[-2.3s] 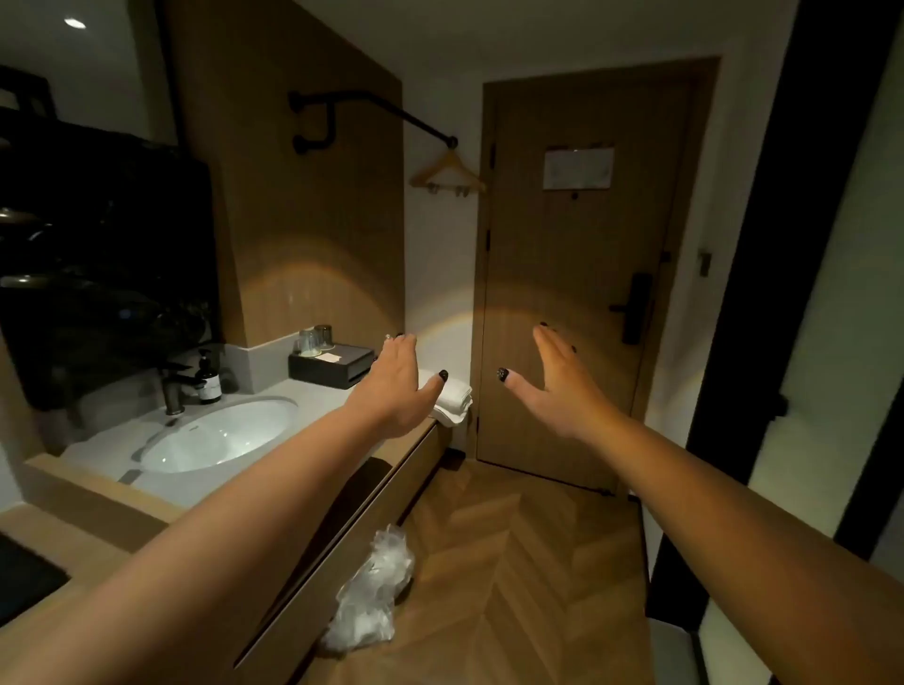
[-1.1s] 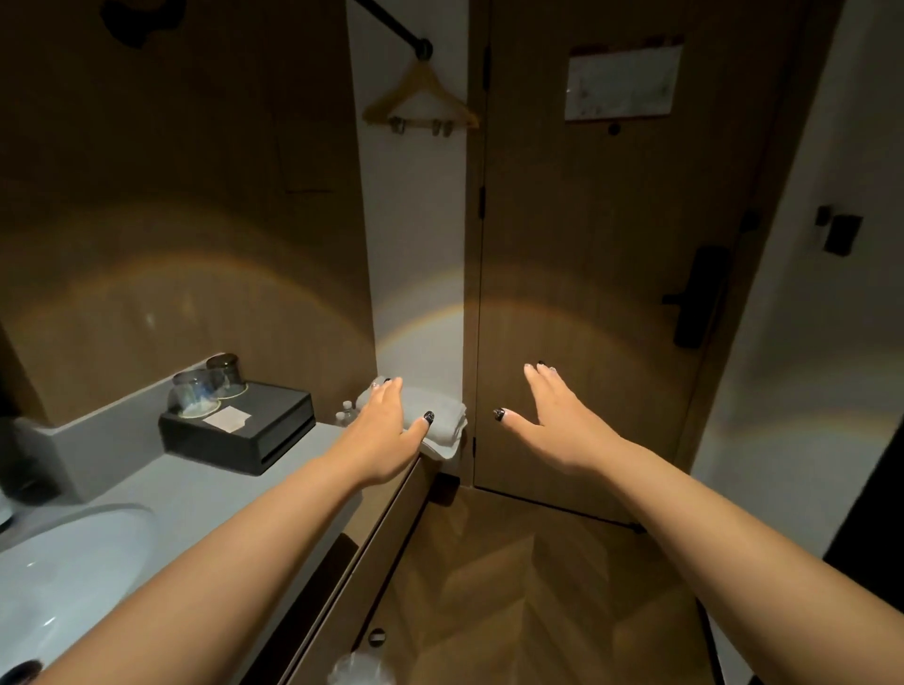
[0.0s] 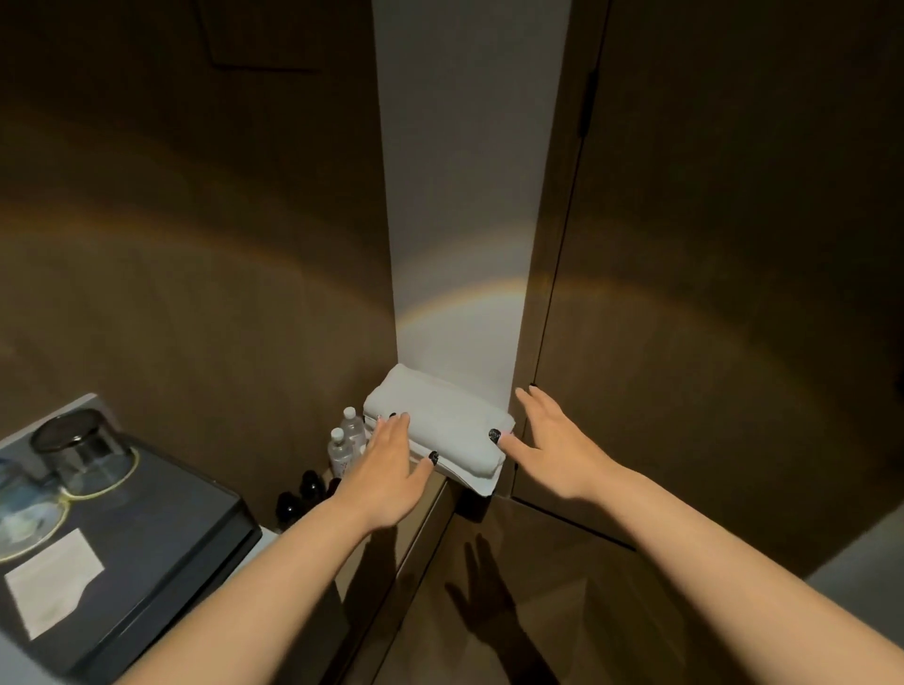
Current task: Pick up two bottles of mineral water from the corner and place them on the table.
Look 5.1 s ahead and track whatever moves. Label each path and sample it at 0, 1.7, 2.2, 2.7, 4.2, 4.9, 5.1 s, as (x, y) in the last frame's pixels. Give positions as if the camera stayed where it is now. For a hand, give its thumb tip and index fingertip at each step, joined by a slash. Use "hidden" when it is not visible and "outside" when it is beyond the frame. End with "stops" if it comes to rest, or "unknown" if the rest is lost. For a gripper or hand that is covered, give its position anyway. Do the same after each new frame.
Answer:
clear water bottle with white and red label: hidden hidden (364, 452) (378, 437) (357, 411) (424, 368) (440, 374)
clear water bottle with white and red label: hidden (386, 432) (386, 432) (386, 432) (391, 357) (452, 338) (482, 327)
right hand: (493, 429)/(517, 381) (400, 447)/(397, 452) (382, 469)/(370, 449) (384, 460)/(379, 448) (386, 335)/(384, 344) (434, 304)/(427, 315) (455, 297)/(443, 332)

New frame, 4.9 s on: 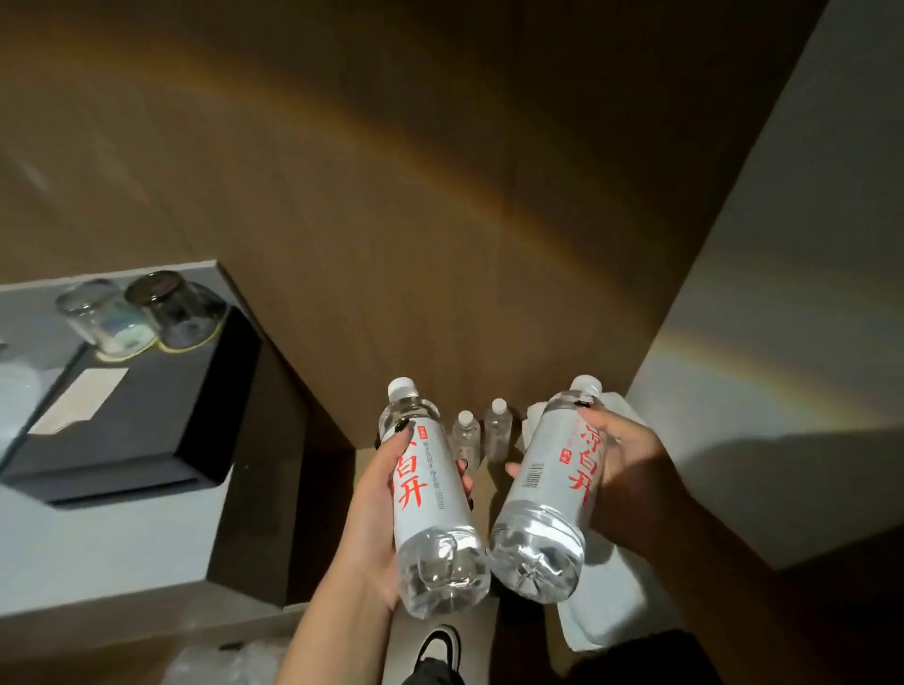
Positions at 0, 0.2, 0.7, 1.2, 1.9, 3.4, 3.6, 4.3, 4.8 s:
clear water bottle with white and red label: (428, 501) (409, 558) outside outside outside outside outside outside outside
clear water bottle with white and red label: (554, 490) (593, 545) (358, 664) outside outside outside outside outside outside
left hand: (424, 428)/(458, 453) (407, 473)/(437, 493) outside/(224, 668) outside outside outside outside outside outside
right hand: (567, 408)/(553, 413) (567, 446)/(519, 475) (281, 684)/(310, 615) outside outside outside outside outside outside

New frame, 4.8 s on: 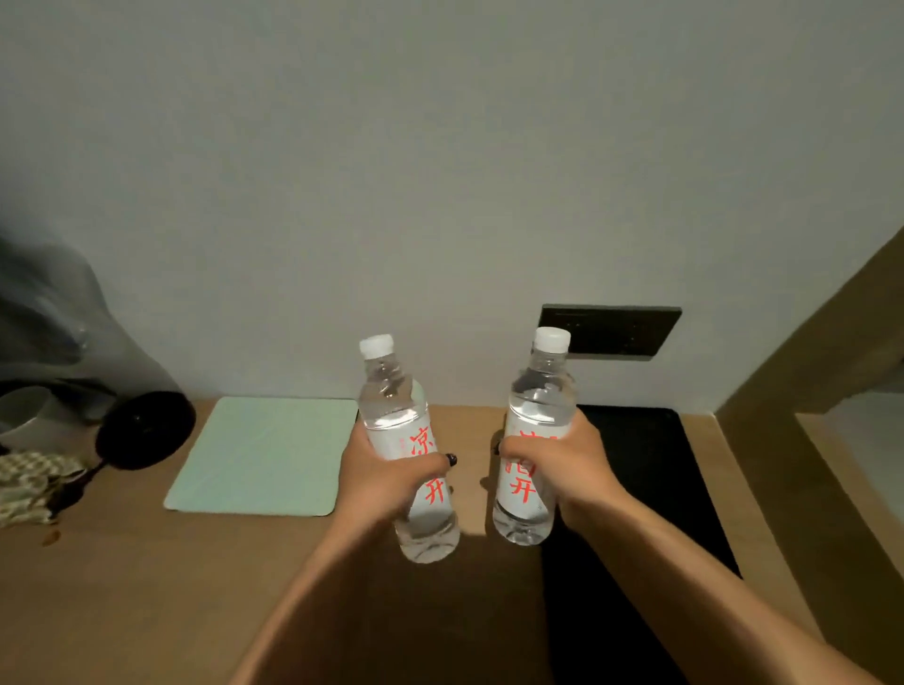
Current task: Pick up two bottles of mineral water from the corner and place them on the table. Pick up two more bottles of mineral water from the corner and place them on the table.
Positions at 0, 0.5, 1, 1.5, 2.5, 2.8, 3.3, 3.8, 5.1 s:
clear water bottle with white and red label: (405, 452) (414, 410) (414, 411) (399, 416) (454, 630) hidden hidden hidden hidden
clear water bottle with white and red label: (534, 441) (484, 410) (486, 420) (483, 424) (497, 433) (497, 433) hidden hidden hidden
left hand: (455, 464)/(418, 426) (444, 447)/(417, 406) (448, 435)/(410, 400) (432, 453)/(402, 390) outside unknown
right hand: (496, 453)/(513, 421) (451, 423)/(475, 394) (450, 429)/(479, 402) (454, 450)/(492, 404) outside unknown

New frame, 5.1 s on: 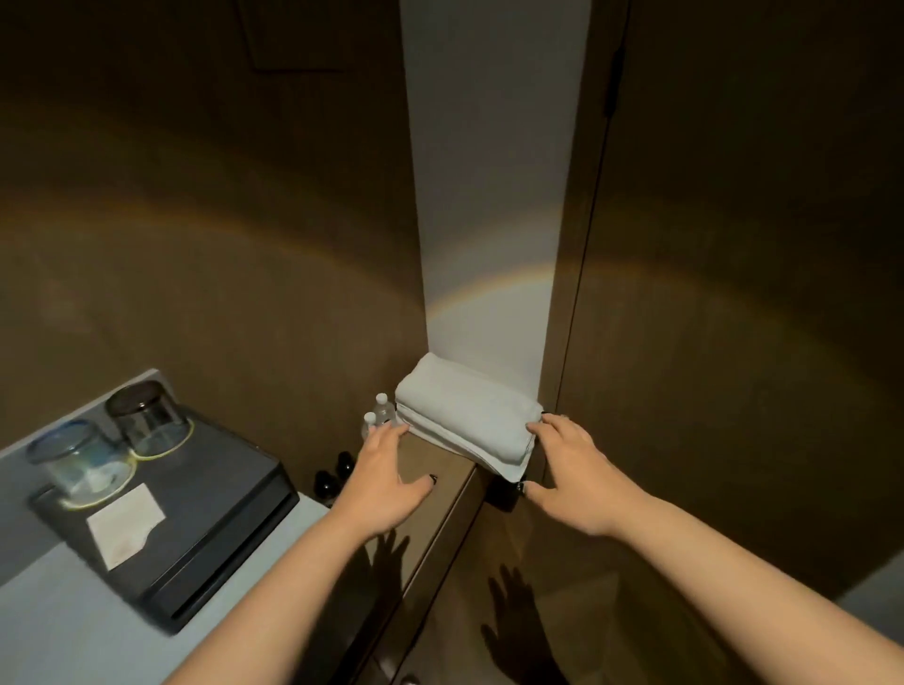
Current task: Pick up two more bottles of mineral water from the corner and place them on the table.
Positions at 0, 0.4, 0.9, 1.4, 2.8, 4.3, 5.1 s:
clear water bottle with white and red label: (370, 427) (370, 427) (370, 427) (370, 427) (393, 428) hidden (420, 447)
clear water bottle with white and red label: (384, 410) (384, 410) (384, 410) (384, 410) (384, 410) hidden (419, 400)
left hand: (433, 470)/(407, 414) (382, 406)/(374, 380) (384, 368)/(359, 359) (395, 407)/(373, 400) (375, 405)/(365, 405) unknown
right hand: (516, 476)/(524, 412) (466, 382)/(469, 350) (431, 349)/(425, 328) (425, 382)/(415, 369) (400, 442)/(394, 432) unknown

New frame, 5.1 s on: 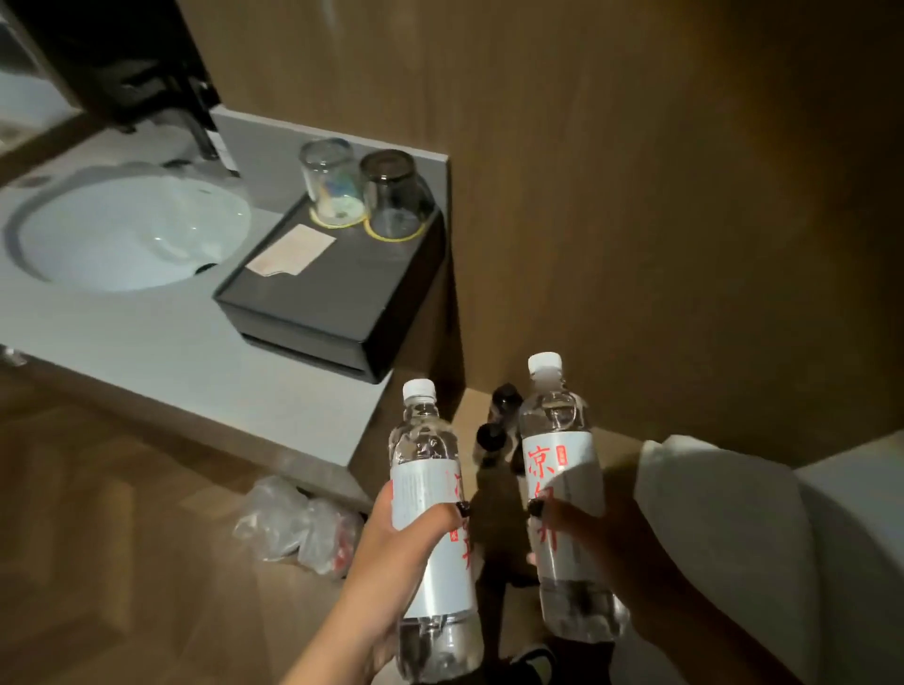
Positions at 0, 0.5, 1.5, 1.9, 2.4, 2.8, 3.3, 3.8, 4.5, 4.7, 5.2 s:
clear water bottle with white and red label: (429, 534) outside outside outside outside outside outside outside outside outside outside
clear water bottle with white and red label: (565, 499) (166, 554) outside outside outside outside outside outside outside outside outside
left hand: (462, 522)/(453, 485) outside/(17, 580) outside outside outside outside outside outside outside outside outside
right hand: (524, 504)/(540, 477) (149, 581)/(166, 552) outside outside outside outside outside outside outside outside outside

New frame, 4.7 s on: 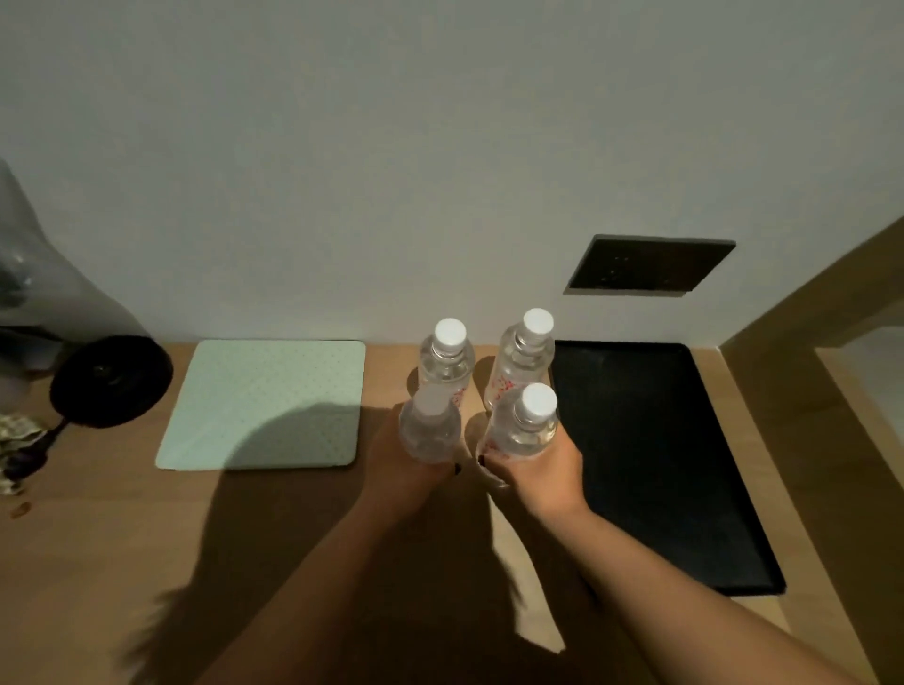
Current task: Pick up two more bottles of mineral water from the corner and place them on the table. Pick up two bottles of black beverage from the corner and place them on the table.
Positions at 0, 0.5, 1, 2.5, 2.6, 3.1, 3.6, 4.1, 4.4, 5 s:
clear water bottle with white and red label: (429, 431) (449, 424) (449, 445) hidden hidden hidden hidden hidden hidden hidden
left hand: (466, 457)/(442, 423) (473, 461)/(460, 423) (490, 434)/(432, 345) unknown
right hand: (483, 449)/(514, 411) (478, 456)/(515, 407) (524, 477)/(581, 399) unknown

